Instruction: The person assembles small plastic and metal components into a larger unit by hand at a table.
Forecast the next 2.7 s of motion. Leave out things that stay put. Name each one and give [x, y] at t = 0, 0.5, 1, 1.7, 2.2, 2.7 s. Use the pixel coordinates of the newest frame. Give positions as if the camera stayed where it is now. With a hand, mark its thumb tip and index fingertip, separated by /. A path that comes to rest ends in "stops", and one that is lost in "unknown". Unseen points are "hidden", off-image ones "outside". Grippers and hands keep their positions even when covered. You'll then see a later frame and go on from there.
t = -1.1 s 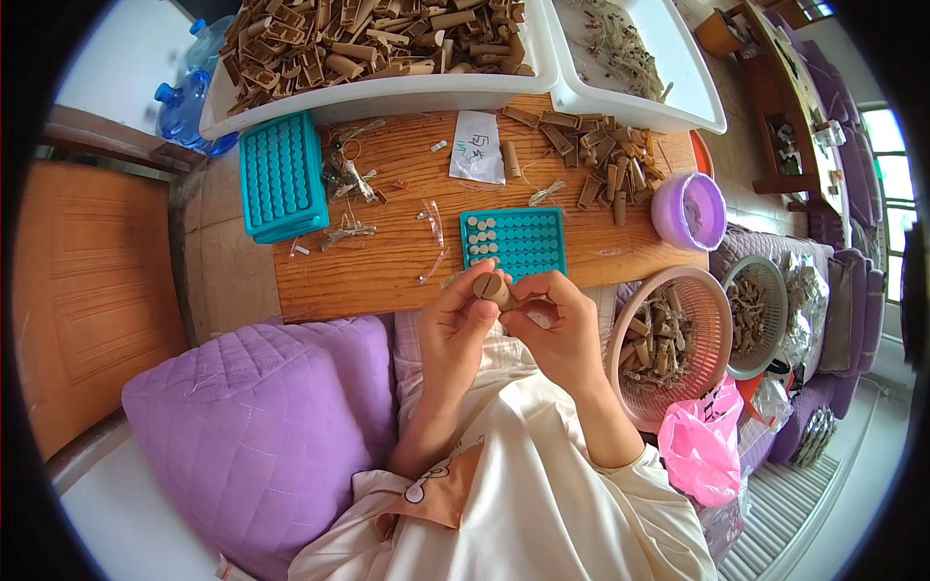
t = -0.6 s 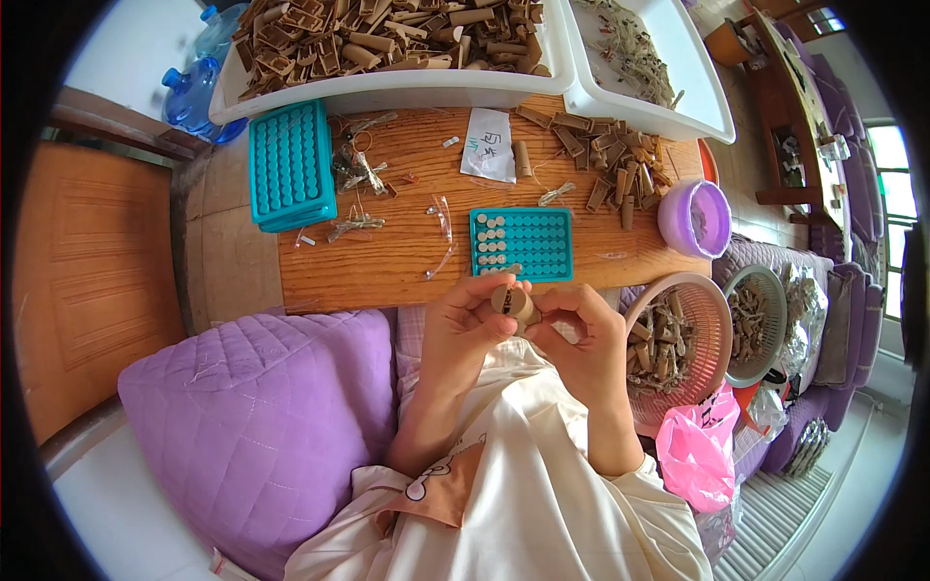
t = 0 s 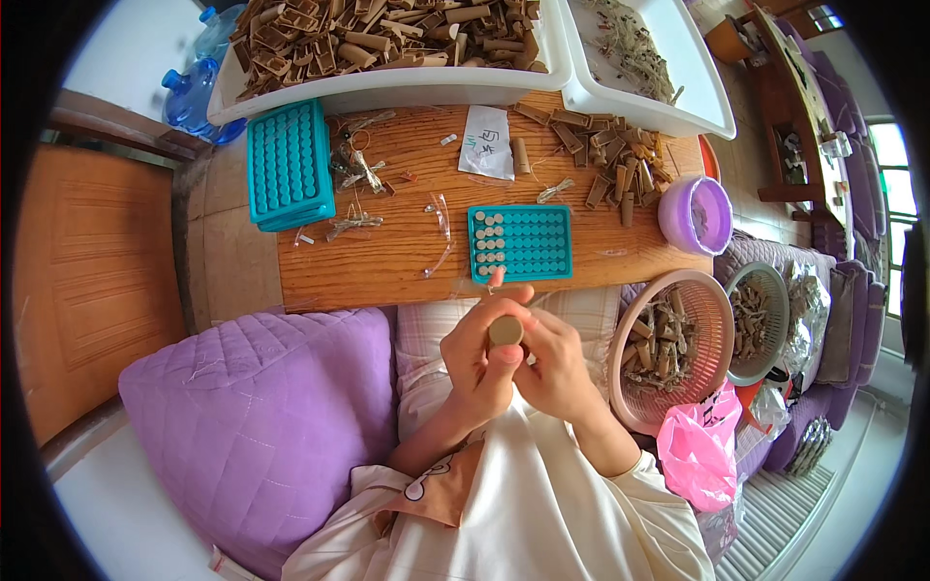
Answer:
brown cylindrical plastic housing: [506, 334] [526, 300] [508, 285] [519, 292] [556, 306] [570, 309]
small white plastic piece: hidden hidden hidden [706, 220] [703, 211] [621, 253]
left hand: [514, 344]/[520, 303] [518, 302]/[541, 274] [487, 284]/[498, 261] [502, 284]/[517, 267] [537, 289]/[557, 280] [552, 287]/[578, 278]
right hand: [499, 350]/[498, 315] [523, 336]/[533, 325] [700, 203]/[697, 196] [709, 209]/[706, 204] [712, 204]/[709, 198] [629, 255]/[627, 238]

